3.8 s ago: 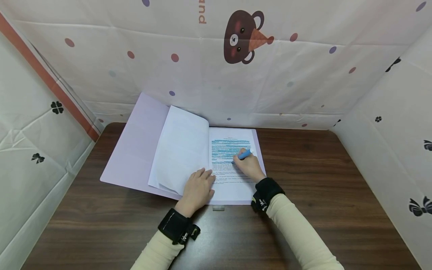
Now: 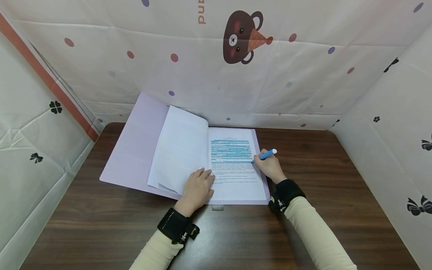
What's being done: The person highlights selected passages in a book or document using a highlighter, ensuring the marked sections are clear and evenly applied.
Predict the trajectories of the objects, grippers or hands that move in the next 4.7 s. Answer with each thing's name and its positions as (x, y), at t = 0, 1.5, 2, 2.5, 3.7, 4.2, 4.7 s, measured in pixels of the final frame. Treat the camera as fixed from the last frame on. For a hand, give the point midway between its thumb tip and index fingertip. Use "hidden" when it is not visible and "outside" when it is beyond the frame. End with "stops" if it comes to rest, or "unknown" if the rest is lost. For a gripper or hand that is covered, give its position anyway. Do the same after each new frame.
blue highlighter: (265, 155) (268, 156) (262, 154) (250, 155) (225, 155) stops
right hand: (260, 160) (262, 159) (256, 157) (245, 158) (220, 159) stops

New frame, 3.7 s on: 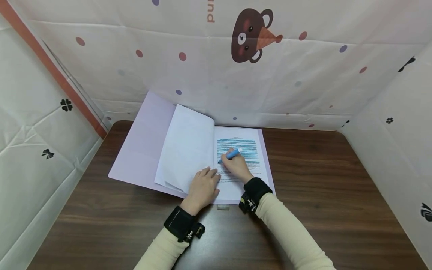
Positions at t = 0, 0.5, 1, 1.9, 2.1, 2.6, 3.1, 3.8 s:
blue highlighter: (232, 154) (230, 155) (229, 155) (232, 156) (233, 156) (235, 156) (238, 156) (242, 156)
right hand: (226, 158) (224, 159) (223, 159) (227, 160) (228, 160) (230, 160) (234, 160) (238, 160)

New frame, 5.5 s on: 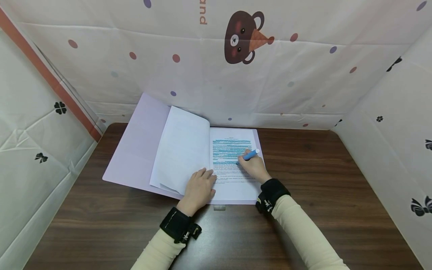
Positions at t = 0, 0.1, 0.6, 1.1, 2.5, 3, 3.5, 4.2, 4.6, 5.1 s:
blue highlighter: (248, 156) (249, 156) (251, 156) (254, 156) (263, 156) (265, 156) (268, 156) (269, 156) (270, 155) (266, 154)
right hand: (245, 160) (245, 160) (247, 160) (249, 161) (257, 161) (260, 161) (262, 161) (264, 161) (264, 160) (259, 158)

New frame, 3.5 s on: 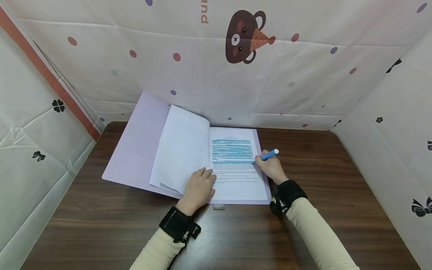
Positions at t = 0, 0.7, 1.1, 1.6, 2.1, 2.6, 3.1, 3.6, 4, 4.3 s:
blue highlighter: (267, 156) (269, 156) (270, 155) (266, 154) (254, 155) (241, 155) (232, 155) (227, 156) stops
right hand: (261, 161) (264, 161) (264, 160) (259, 158) (248, 159) (237, 158) (226, 159) (220, 160) stops

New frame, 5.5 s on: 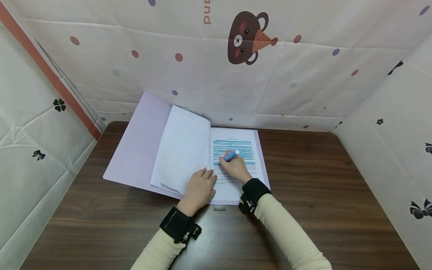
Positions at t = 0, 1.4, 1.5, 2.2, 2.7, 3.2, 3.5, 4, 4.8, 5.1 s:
blue highlighter: (229, 157) (241, 157) (241, 157) (246, 157) (249, 157) (252, 157) (252, 157) (254, 157) (267, 152) (274, 153)
right hand: (225, 161) (236, 162) (236, 162) (242, 162) (245, 162) (247, 162) (247, 162) (248, 162) (259, 154) (265, 154)

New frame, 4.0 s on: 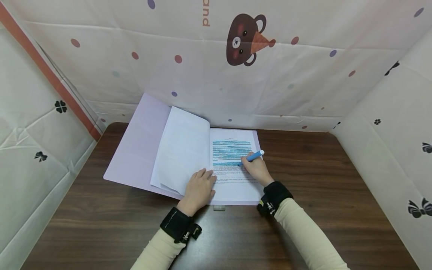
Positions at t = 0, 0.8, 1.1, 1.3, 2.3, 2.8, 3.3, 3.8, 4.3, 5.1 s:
blue highlighter: (253, 157) (266, 152) (273, 153) (276, 154) (289, 159) (292, 161) stops
purple folder with document pages: (194, 158) (194, 158) (194, 158) (194, 158) (194, 158) (194, 158) (193, 160) (193, 159) (195, 158) (204, 157)
left hand: (216, 186) (217, 187) (220, 188) (221, 189) (172, 167) (120, 165) (107, 177) (111, 177) (120, 170) (149, 159)
right hand: (247, 162) (258, 154) (264, 155) (267, 155) (279, 159) (282, 161) stops

